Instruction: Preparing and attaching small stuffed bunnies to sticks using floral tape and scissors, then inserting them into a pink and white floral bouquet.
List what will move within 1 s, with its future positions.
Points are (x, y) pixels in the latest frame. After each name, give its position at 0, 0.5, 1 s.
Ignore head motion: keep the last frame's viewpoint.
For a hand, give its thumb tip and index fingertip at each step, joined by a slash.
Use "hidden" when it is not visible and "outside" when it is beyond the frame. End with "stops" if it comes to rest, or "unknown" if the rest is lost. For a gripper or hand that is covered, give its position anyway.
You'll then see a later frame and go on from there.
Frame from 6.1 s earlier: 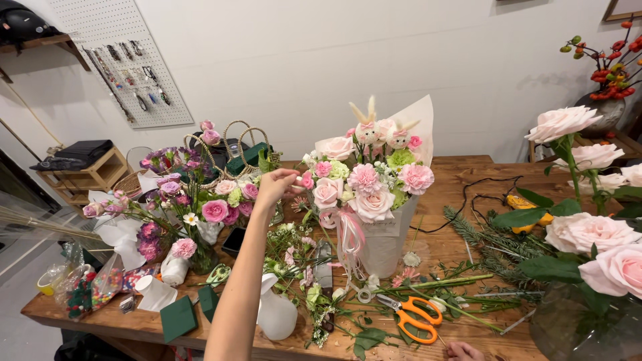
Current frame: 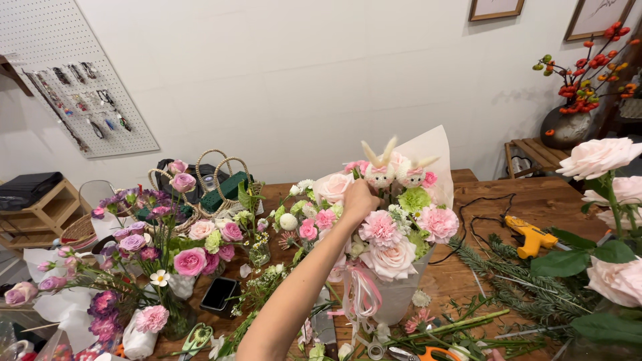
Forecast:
left hand: (388, 207)/(382, 201) (389, 204)/(383, 198) (365, 193)/(370, 187)

